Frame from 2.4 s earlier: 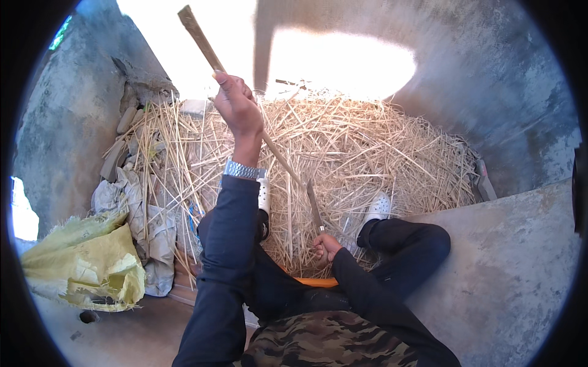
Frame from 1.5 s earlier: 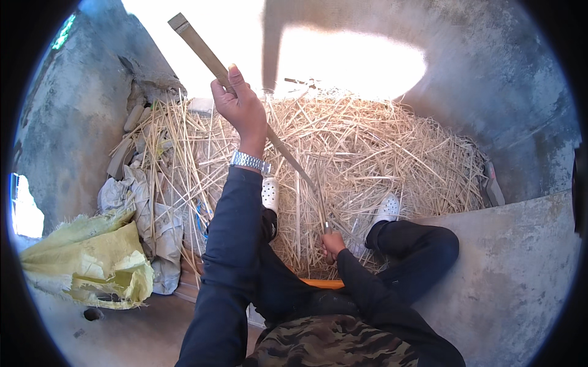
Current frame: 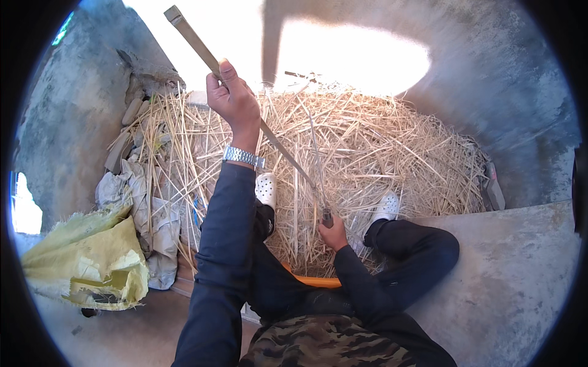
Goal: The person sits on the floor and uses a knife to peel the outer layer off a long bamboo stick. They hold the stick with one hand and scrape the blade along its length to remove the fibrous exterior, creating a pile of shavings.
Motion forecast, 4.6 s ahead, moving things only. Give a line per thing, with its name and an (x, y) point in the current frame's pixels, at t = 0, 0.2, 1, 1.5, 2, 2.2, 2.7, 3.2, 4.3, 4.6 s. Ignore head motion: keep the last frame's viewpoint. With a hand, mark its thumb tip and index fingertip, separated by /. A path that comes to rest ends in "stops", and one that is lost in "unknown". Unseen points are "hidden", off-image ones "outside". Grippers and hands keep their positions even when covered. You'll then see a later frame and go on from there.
long machete: (320, 179) (322, 218) (319, 204) (317, 173) (320, 211) (320, 206) (318, 201) (328, 179) (318, 191) (322, 207)
left hand: (223, 63)/(232, 80) (219, 67)/(230, 83) (228, 63)/(239, 78) (200, 76)/(219, 95) (219, 69)/(234, 89) (215, 66)/(232, 86) (226, 72)/(244, 86) (225, 73)/(243, 86) (219, 67)/(235, 80) (220, 66)/(237, 79)
right hand: (320, 224)/(322, 227) (322, 238)/(322, 241) (322, 235)/(322, 236) (318, 223)/(321, 225) (319, 239)/(320, 241) (320, 231)/(322, 232) (318, 228)/(320, 231) (321, 215)/(324, 217) (316, 224)/(318, 226) (320, 228)/(323, 228)

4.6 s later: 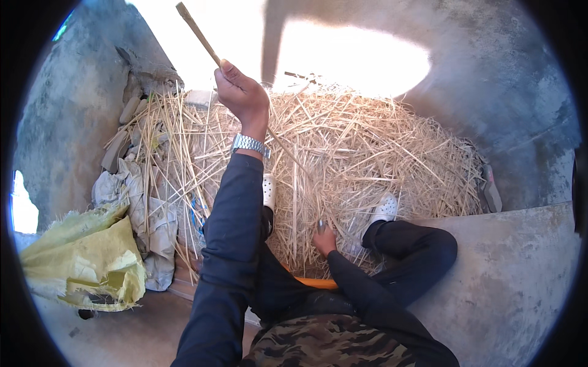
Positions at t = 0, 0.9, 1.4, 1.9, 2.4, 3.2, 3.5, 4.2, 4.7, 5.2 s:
long bamboo strip: (255, 114) (254, 110) (251, 110) (251, 112) (254, 110) (259, 109) (268, 110) (257, 109) (250, 112) (250, 111)
long machete: (320, 207) (320, 210) (324, 173) (318, 190) (320, 206) (322, 202) (323, 169) (323, 188) (330, 177) (322, 178)
left hand: (222, 64)/(238, 77) (224, 63)/(240, 75) (206, 71)/(233, 87) (213, 70)/(233, 84) (218, 68)/(237, 83) (225, 65)/(245, 83) (243, 60)/(258, 75) (226, 65)/(244, 81) (215, 67)/(232, 82) (214, 67)/(232, 81)
right hand: (317, 228)/(320, 228) (318, 231)/(320, 232) (320, 218)/(322, 218) (319, 225)/(322, 225) (318, 235)/(319, 237) (318, 230)/(320, 231) (321, 218)/(324, 217) (319, 227)/(322, 228) (320, 220)/(324, 219) (318, 224)/(320, 223)

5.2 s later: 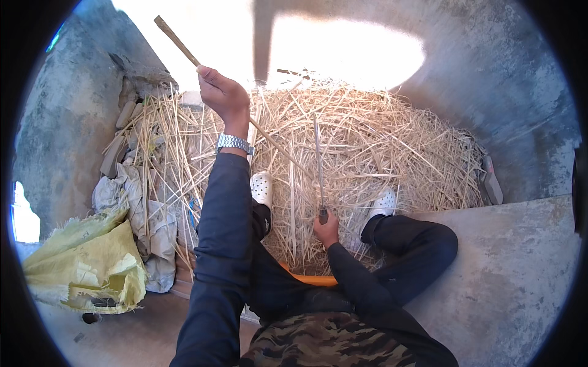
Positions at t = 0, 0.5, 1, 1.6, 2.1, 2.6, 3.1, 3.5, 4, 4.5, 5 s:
long bamboo strip: (241, 110) (241, 112) (241, 111) (253, 108) (244, 115) (247, 112) (241, 117) (157, 156) (144, 170) (213, 203) (298, 220)
long machete: (321, 174) (325, 174) (319, 203) (323, 215) (317, 177) (322, 208) (326, 219) (325, 214) (350, 204) (385, 196) (415, 156)
left hand: (202, 68)/(222, 81) (201, 68)/(220, 80) (207, 65)/(227, 77) (224, 58)/(241, 73) (209, 67)/(228, 80) (213, 64)/(232, 78) (199, 71)/(223, 84) (46, 189)/(78, 157) (74, 288)/(76, 255) (116, 305)/(119, 280) (150, 286)/(161, 269)
right hand: (317, 221)/(320, 220) (320, 219)/(322, 215) (319, 233)/(319, 233) (323, 238)/(325, 238) (320, 223)/(322, 224) (322, 235)/(323, 235) (325, 240)/(328, 240) (323, 237)/(323, 238) (355, 279)/(353, 272) (353, 260)/(354, 258) (352, 191)/(349, 201)

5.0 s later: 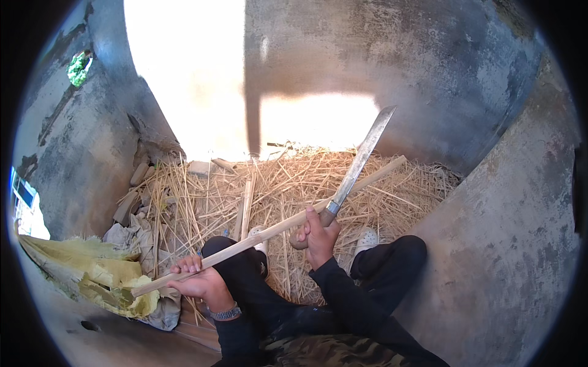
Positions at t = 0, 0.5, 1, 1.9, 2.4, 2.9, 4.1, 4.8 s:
long bamboo strip: (276, 228) (311, 222) (276, 243) (285, 249) (286, 248) (286, 243) (280, 245) (283, 238)
long machete: (351, 176) (334, 162) (271, 240) (274, 221) (278, 214) (271, 224) (261, 239) (271, 221)
left hand: (164, 284)/(176, 267) (282, 279)/(276, 273) (268, 259)/(276, 271) (277, 278)/(290, 284) (277, 282)/(288, 288) (276, 291)/(285, 295) (275, 281)/(276, 292) (277, 290)/(278, 297)
right hand: (311, 207)/(312, 216) (304, 224)/(309, 233) (307, 265)/(326, 261) (314, 232)/(331, 225) (315, 229)/(333, 223) (317, 230)/(332, 226) (307, 239)/(326, 230) (318, 224)/(331, 219)

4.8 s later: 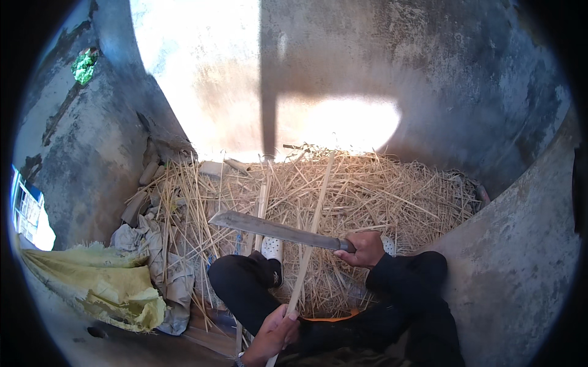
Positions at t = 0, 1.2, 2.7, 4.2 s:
long machete: (290, 235) (304, 219) (290, 220) (293, 224)
left hand: (298, 313)/(298, 320) (299, 326)/(300, 330) (299, 304)/(301, 307) (304, 311)/(304, 314)
right hand: (340, 241)/(353, 235) (347, 231)/(357, 228) (331, 261)/(348, 255) (340, 239)/(354, 234)

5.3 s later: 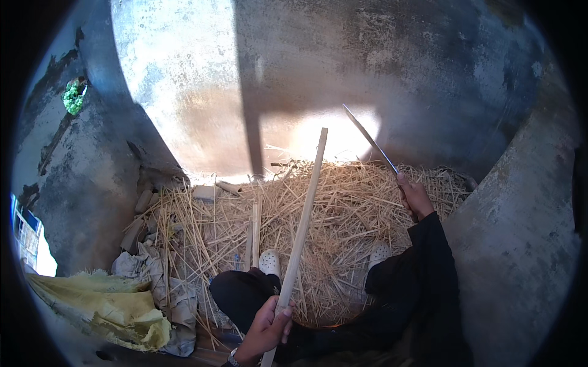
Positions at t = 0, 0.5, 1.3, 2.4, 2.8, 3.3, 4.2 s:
long bamboo strip: (298, 248) (315, 246) (292, 215) (298, 230) (295, 234) (302, 232) (313, 230)
long machete: (382, 153) (401, 287) (402, 312) (400, 286) stops
left hand: (292, 309)/(295, 306) (300, 279)/(312, 276) (294, 199)/(307, 198) (302, 216)/(313, 216) (298, 220)/(308, 219) (301, 223)/(311, 224) (307, 230)/(321, 231)
right hand: (403, 176)/(408, 198) (400, 304)/(403, 312) (373, 346)/(380, 348) (375, 354)/(383, 351) (379, 357)/(385, 358) (374, 352)/(383, 349) (374, 346)/(380, 345)

